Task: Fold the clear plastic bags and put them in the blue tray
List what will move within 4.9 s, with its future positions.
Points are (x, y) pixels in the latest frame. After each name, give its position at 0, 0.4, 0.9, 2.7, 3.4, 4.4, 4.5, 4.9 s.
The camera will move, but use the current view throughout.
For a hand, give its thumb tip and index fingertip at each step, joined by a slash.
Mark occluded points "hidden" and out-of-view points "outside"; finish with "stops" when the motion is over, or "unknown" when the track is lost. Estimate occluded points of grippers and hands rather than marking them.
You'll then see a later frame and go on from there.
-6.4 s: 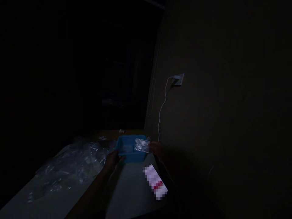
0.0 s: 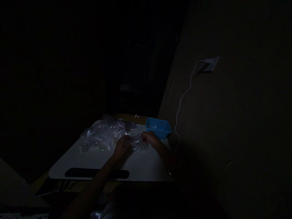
clear plastic bag with handles: (138, 143) (139, 144) (142, 157) (144, 163) (140, 160) (140, 165) stops
left hand: (130, 143)/(131, 138) (136, 135)/(132, 138) (131, 149)/(135, 145) (145, 173)/(146, 163) (141, 172)/(138, 158) (144, 180)/(141, 163) stops
right hand: (142, 134)/(143, 138) (148, 132)/(147, 133) (150, 150)/(152, 146) unknown

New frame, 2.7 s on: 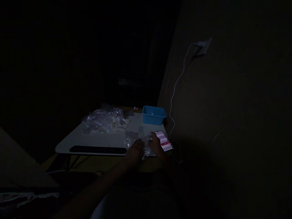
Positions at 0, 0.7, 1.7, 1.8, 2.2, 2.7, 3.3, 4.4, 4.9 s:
left hand: (141, 150)/(142, 142) (138, 150)/(135, 139) (140, 155)/(138, 143) (140, 155)/(138, 143) (140, 156)/(139, 143) (139, 156)/(141, 145) unknown

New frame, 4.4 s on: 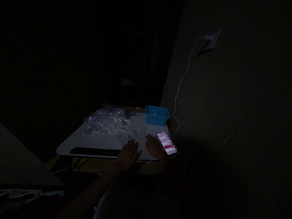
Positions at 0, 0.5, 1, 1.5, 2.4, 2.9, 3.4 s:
left hand: (138, 154)/(140, 146) (127, 138)/(128, 133) (130, 141)/(130, 135) (131, 140)/(127, 130) (139, 134)/(137, 129) (136, 144)/(140, 138) (125, 144)/(124, 142)

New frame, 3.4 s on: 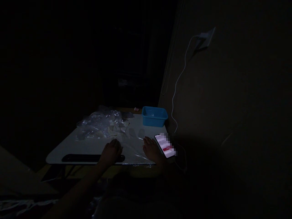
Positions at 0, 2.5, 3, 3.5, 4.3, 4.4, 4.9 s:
left hand: (121, 148)/(120, 145) (129, 148)/(126, 140) (129, 148)/(126, 140) (129, 148)/(127, 139) (130, 149)/(131, 143) (128, 147)/(131, 140) (137, 148)/(138, 142)

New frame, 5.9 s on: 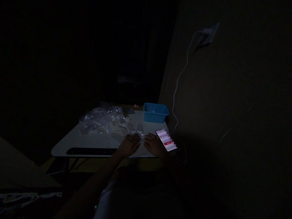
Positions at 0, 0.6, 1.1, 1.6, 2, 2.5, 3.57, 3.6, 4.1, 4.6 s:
left hand: (139, 144)/(141, 139) (139, 145)/(141, 140) (140, 145)/(140, 140) (142, 139)/(145, 136) (142, 140)/(145, 136) (143, 140)/(146, 136) (144, 149)/(147, 143) (144, 150)/(148, 144) (143, 147)/(145, 142) (142, 143)/(144, 137)
right hand: (145, 143)/(143, 140) (145, 140)/(143, 137) (150, 145)/(146, 144) (150, 147)/(146, 143) (152, 151)/(148, 149) (155, 153)/(152, 154) (154, 146)/(150, 145) (154, 146)/(150, 144) (151, 139)/(148, 137) (149, 145)/(147, 141)

